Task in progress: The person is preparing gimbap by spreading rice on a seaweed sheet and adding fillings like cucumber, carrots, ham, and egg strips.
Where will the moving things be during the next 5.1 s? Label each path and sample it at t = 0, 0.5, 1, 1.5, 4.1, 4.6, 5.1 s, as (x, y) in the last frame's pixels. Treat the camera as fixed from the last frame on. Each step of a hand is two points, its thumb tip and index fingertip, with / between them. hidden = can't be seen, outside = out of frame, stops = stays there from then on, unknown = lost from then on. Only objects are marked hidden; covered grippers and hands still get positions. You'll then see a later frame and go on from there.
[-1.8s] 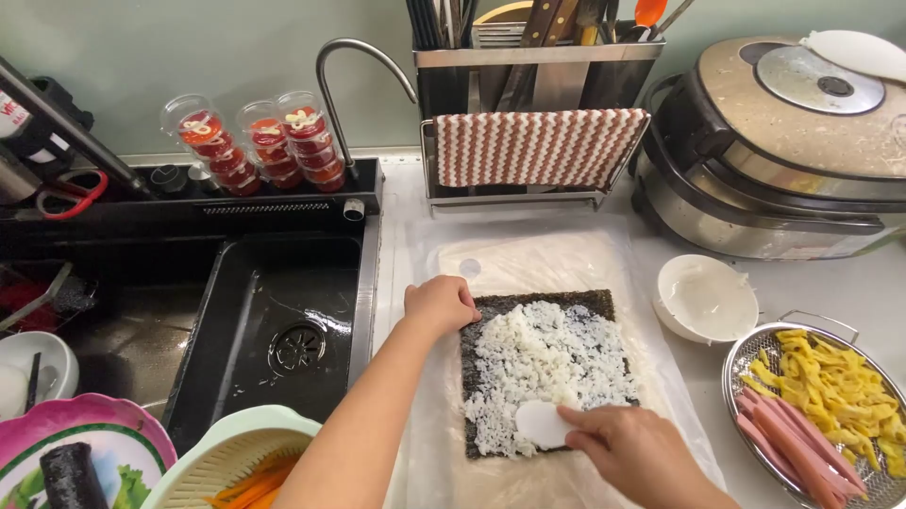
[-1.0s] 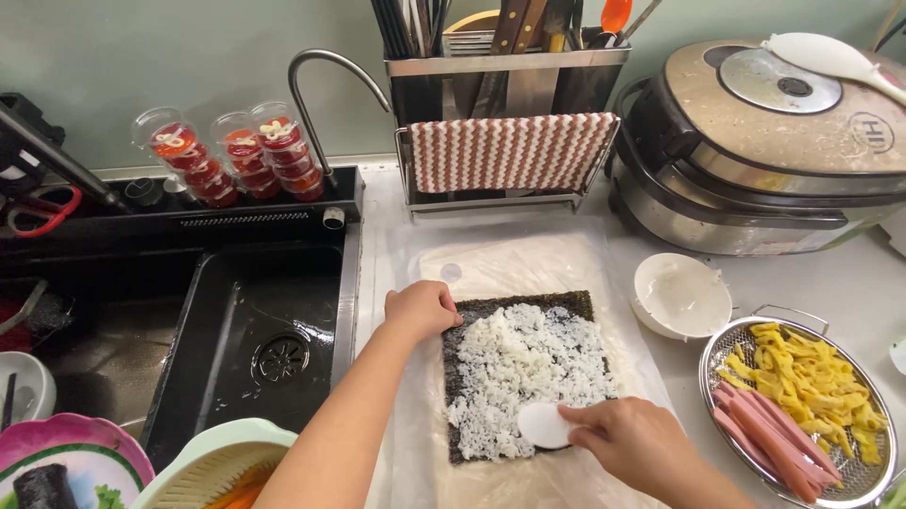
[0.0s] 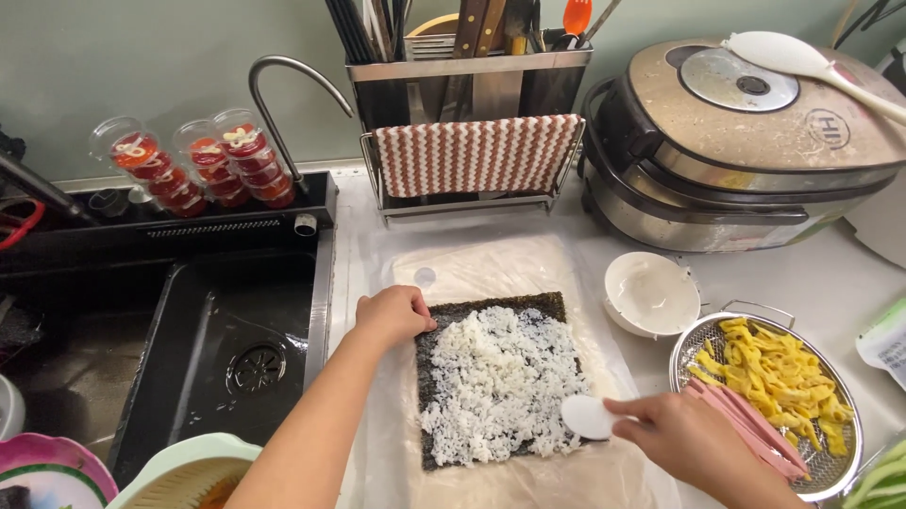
small white plastic spoon: (590, 416) (541, 425) (503, 335) (439, 331) (477, 299) (506, 303) (550, 294)
left hand: (432, 324)/(423, 323) (434, 323)/(424, 323) (418, 305)/(413, 298) (472, 484)/(470, 467) unknown
right hand: (619, 427)/(606, 407) (568, 424)/(549, 405) (519, 320)/(526, 319) (442, 313)/(444, 305) (496, 292)/(498, 291) (527, 298)/(532, 297) (569, 290)/(575, 290)

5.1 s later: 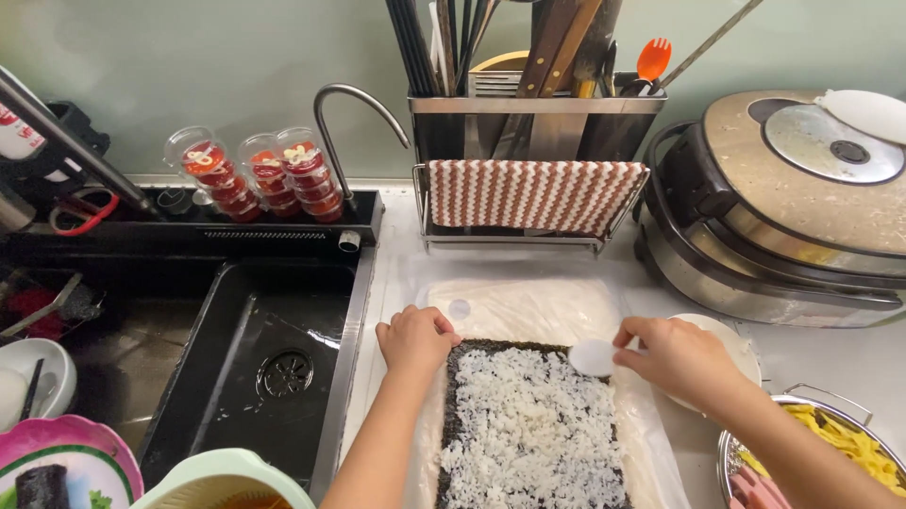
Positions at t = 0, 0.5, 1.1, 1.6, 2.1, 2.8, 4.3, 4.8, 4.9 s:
small white plastic spoon: (595, 356) (608, 373) (548, 386) (545, 390) (476, 392) (502, 376) (467, 394) (477, 418) (470, 417)
left hand: (458, 338)/(450, 340) (473, 340)/(456, 333) (471, 341)/(455, 335) (471, 344)/(454, 337) (460, 342)/(451, 340) (463, 337)/(459, 337) (464, 338)/(457, 338) (434, 492)/(422, 483) (446, 500)/(420, 486)
right hand: (617, 356)/(622, 355) (633, 375)/(637, 373) (574, 387)/(576, 383) (567, 382)/(568, 378) (467, 365)/(485, 363) (523, 379)/(534, 381) (490, 385)/(497, 385) (497, 410)/(500, 399) (493, 408)/(498, 399)

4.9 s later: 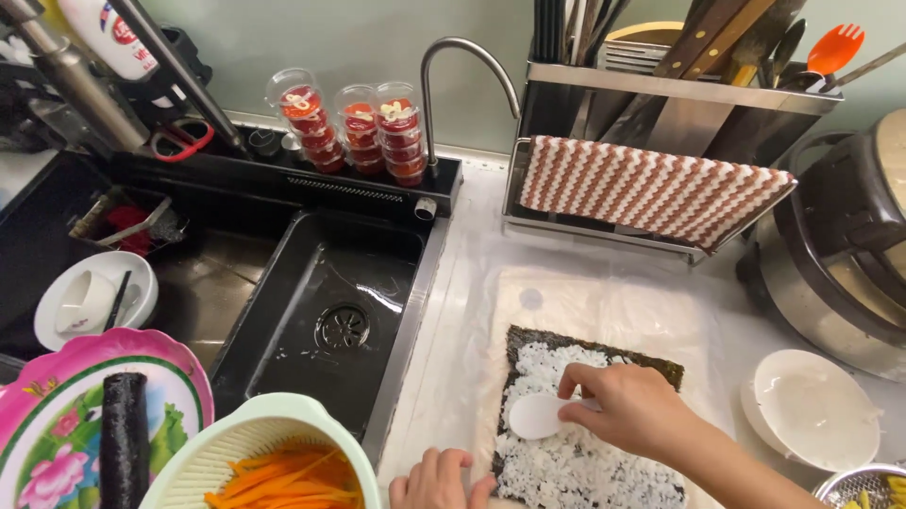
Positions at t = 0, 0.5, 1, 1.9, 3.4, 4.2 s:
small white plastic spoon: (538, 416) (539, 369) (541, 329) (584, 377) (613, 368) (656, 403)
left hand: (494, 489)/(470, 469) (500, 483)/(484, 486) stops
right hand: (565, 412)/(570, 403) (559, 373)/(569, 369) (563, 335)/(571, 336) (610, 386)/(613, 387) (637, 382)/(641, 379) (682, 405)/(691, 407)

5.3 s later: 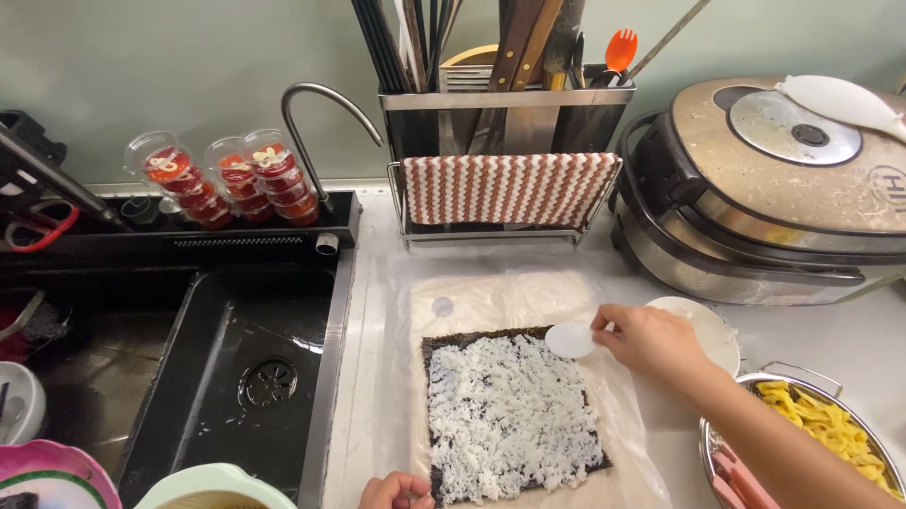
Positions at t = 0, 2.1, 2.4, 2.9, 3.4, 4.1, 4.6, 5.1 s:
small white plastic spoon: (572, 339) (492, 358) (519, 346) (674, 355) (645, 406) (645, 406) (645, 406) hidden
large white rice paddle: (849, 105) (849, 105) (849, 105) (849, 105) (849, 105) outside outside outside
bronze rice cooker lid: (793, 157) (793, 157) (793, 157) (793, 157) (793, 157) (793, 157) outside outside
right hand: (600, 335)/(602, 337) (510, 353)/(518, 350) (552, 348)/(549, 348) (704, 446)/(697, 422) unknown

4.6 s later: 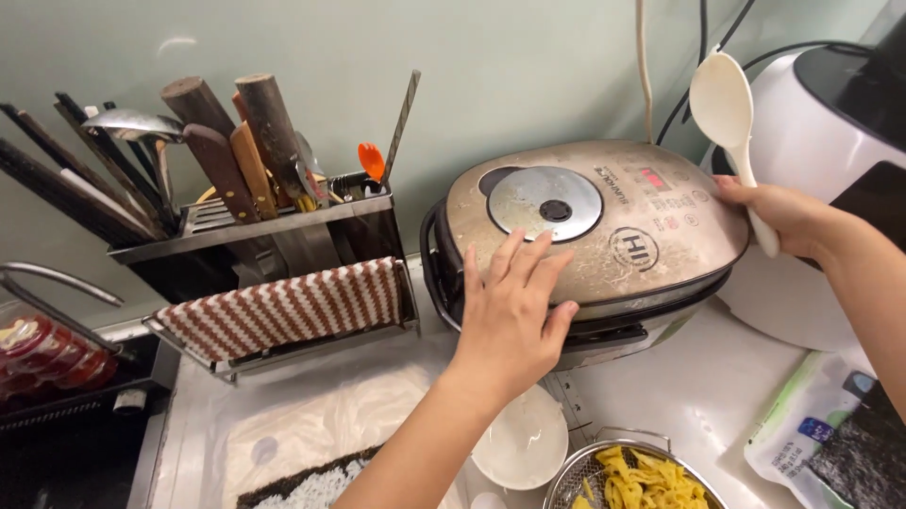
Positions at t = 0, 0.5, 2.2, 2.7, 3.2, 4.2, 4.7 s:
large white rice paddle: (731, 127) (892, 23) (576, 207) (587, 251) (581, 237) (628, 259) (639, 242)
bronze rice cooker lid: (595, 229) (626, 124) (469, 67) stops
small white bowl: (520, 436) (520, 436) hidden hidden hidden (600, 255) (592, 267)
left hand: (572, 306)/(568, 259) (603, 282)/(575, 180) unknown
right hand: (716, 183)/(705, 184) (819, 122)/(830, 124) (631, 191)/(627, 204) (618, 246)/(638, 263) (613, 239)/(607, 243) (737, 283)/(716, 268) (752, 263)/(729, 235)

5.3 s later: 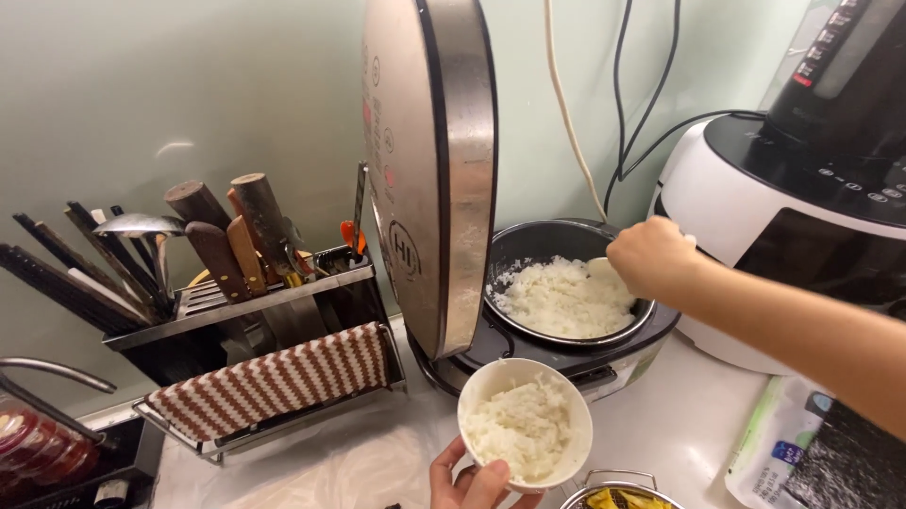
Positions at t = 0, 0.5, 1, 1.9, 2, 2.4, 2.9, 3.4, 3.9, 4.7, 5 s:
large white rice paddle: (609, 274) (568, 305) (571, 266) (566, 340) (555, 384) (560, 265) (556, 310) (554, 296) (565, 297) (526, 303) (571, 288)
small white bowl: (525, 423) (519, 428) (534, 388) (529, 400) (524, 399) (523, 429) (523, 440) (516, 434) (520, 423) (525, 425) (527, 419)
left hand: (502, 461)/(471, 444) (496, 466)/(464, 449) (512, 416)/(486, 409) (510, 431)/(483, 423) (504, 436)/(477, 427) (502, 471)/(473, 458) (503, 484)/(468, 464) (496, 480)/(463, 462) (496, 461)/(470, 445) (502, 460)/(476, 445) (504, 453)/(476, 439)
right hand: (663, 265)/(652, 275) (609, 294)/(613, 306) (623, 287)/(616, 285) (655, 379)/(639, 358) (649, 399)/(630, 383) (611, 275)/(605, 275) (594, 290)/(620, 277) (595, 286)/(610, 291) (614, 295)/(614, 308) (563, 306)/(563, 310) (620, 302)/(617, 305)

